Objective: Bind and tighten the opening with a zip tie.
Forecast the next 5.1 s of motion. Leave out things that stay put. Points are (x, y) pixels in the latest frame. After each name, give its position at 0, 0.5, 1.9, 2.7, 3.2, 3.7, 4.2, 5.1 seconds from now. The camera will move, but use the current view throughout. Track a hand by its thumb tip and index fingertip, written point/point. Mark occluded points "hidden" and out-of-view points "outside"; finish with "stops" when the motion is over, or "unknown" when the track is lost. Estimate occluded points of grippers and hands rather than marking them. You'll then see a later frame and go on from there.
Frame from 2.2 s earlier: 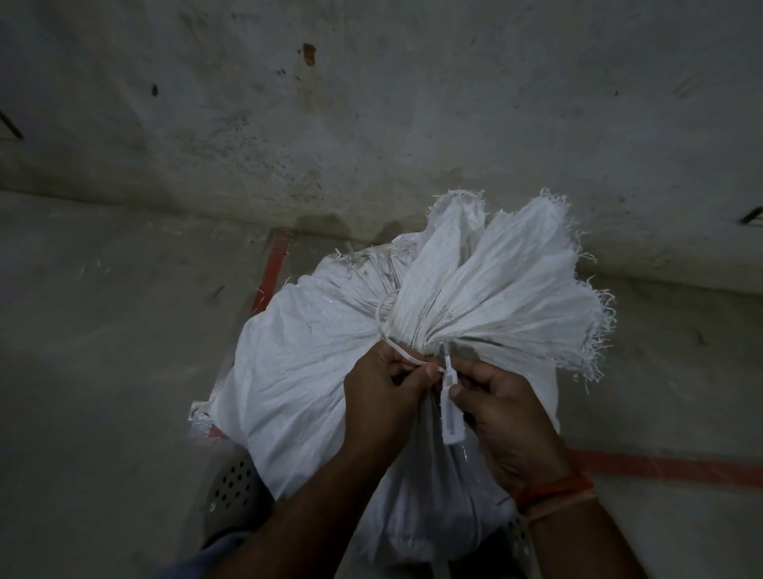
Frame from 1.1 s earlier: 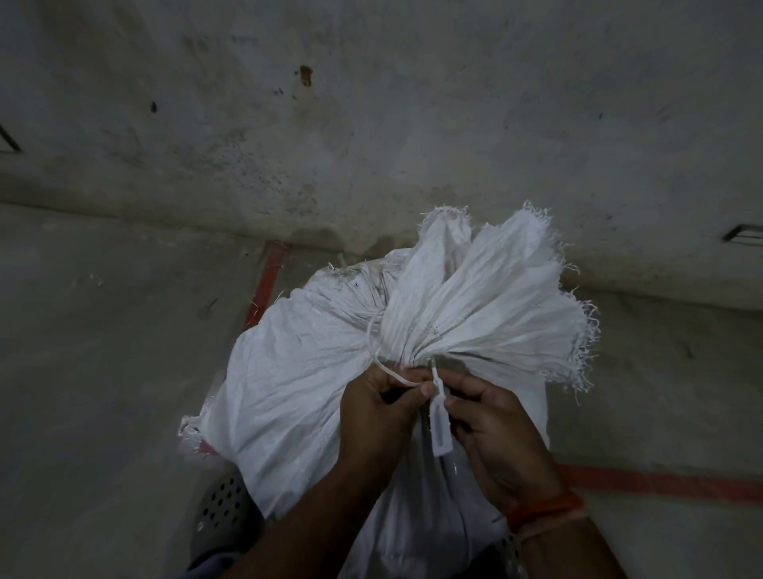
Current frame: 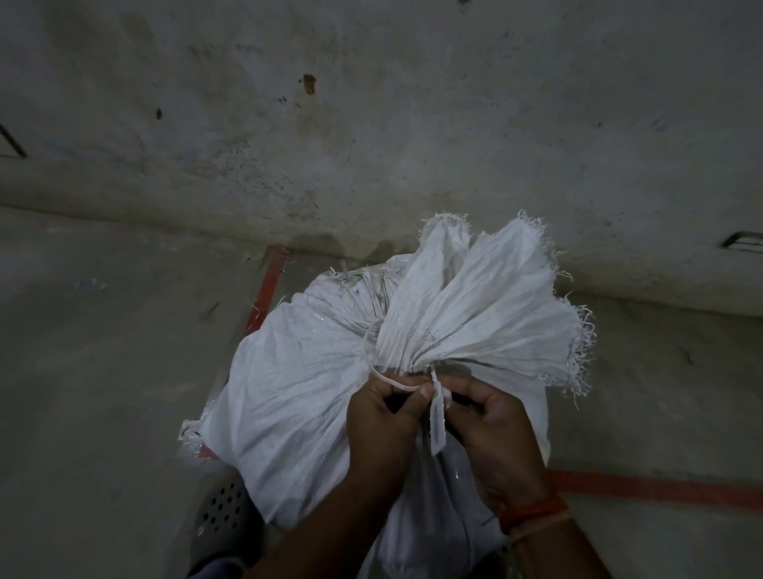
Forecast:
white plastic zip tie: (433, 390) (438, 389) (429, 389) (403, 373) (419, 367) (416, 364) (422, 367) (424, 370)
left hand: (429, 388)/(440, 383) (420, 370)/(449, 387) (443, 401)/(425, 394) (387, 374)/(388, 371) (406, 367)/(402, 366) (400, 364)/(398, 368) (408, 367)/(402, 372) (408, 367)/(406, 372)
right hand: (439, 397)/(431, 378) (444, 391)/(435, 374) (442, 398)/(453, 398) (453, 440)/(460, 447) (485, 449)/(465, 417) (435, 417)/(422, 406) (439, 400)/(441, 413) (420, 385)/(415, 352)

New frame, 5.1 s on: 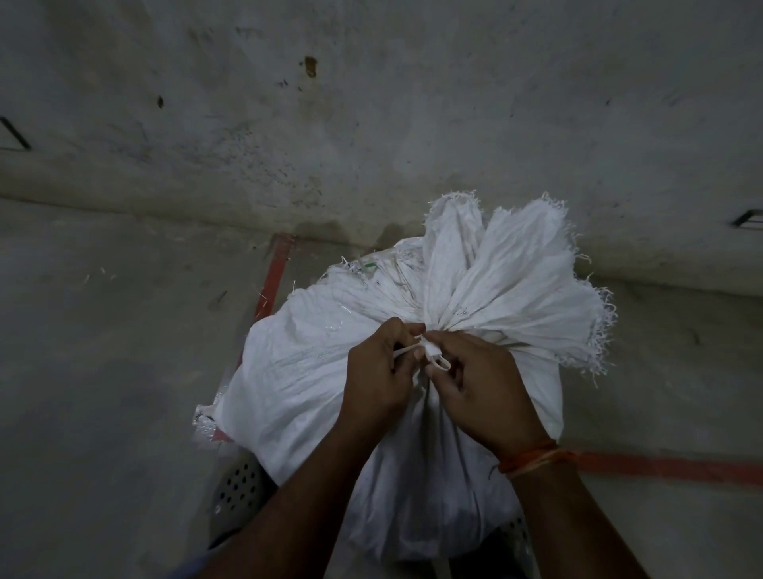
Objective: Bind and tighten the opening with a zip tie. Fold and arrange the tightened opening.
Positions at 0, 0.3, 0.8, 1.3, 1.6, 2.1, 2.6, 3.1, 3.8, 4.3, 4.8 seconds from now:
white woven sack: (393, 382) (392, 382) (396, 382) (394, 381) (392, 383) (406, 349) (435, 368) (454, 384) (451, 387) (452, 407) (440, 396)
white plastic zip tie: (432, 351) (431, 351) (431, 354) (429, 350) (437, 358) (465, 370) stops
left hand: (416, 347)/(414, 352) (415, 348)/(413, 353) (416, 349)/(414, 355) (415, 344)/(423, 342) (434, 350)/(426, 357) (496, 212)/(467, 206) (552, 54)/(518, 71) (531, 94)/(513, 132) (542, 113)/(508, 164) (526, 269)/(509, 154) (515, 166)/(460, 232)
right hand: (428, 364)/(423, 332) (429, 372)/(421, 334) (419, 370)/(432, 354) (421, 358)/(433, 350) (465, 319)/(469, 342) (499, 204)/(497, 211) (572, 51)/(515, 98) (536, 103)/(509, 148) (482, 227)/(496, 185) (472, 220)/(482, 170) (533, 141)/(520, 170)

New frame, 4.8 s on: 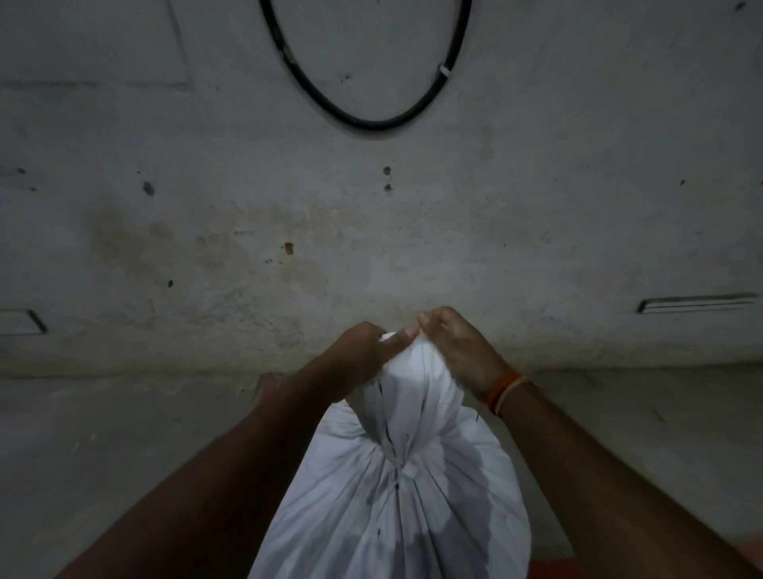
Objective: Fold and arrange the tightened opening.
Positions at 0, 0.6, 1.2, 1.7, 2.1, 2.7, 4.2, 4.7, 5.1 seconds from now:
white woven sack: (396, 489) (393, 494) (382, 490) (384, 498) (389, 498) (381, 503) (374, 445) (406, 171) outside
white plastic zip tie: (409, 470) (409, 470) (409, 470) (409, 470) (409, 470) (409, 470) (406, 396) outside hidden
left hand: (415, 325)/(395, 366) (397, 379)/(403, 381) (407, 396)/(396, 393) (376, 385)/(382, 415) unknown
right hand: (420, 312)/(419, 326) (406, 389)/(409, 374) (413, 368)/(401, 388) (428, 413)/(423, 406) (383, 454)/(404, 394) (381, 462)/(393, 440) (425, 409)/(423, 410) (495, 116)/(510, 127) outside

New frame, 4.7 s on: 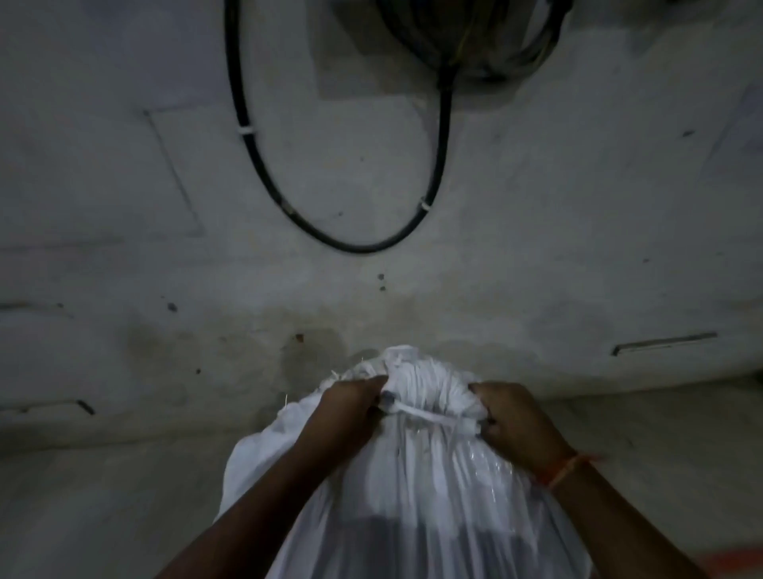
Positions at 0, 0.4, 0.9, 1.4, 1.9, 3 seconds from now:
white woven sack: (399, 484) (534, 420) outside outside outside outside
white plastic zip tie: (451, 421) hidden hidden outside outside outside
left hand: (384, 395)/(385, 390) (535, 250)/(485, 261) outside/(762, 203) outside outside outside
right hand: (460, 416)/(471, 416) (618, 256)/(668, 274) outside outside outside outside

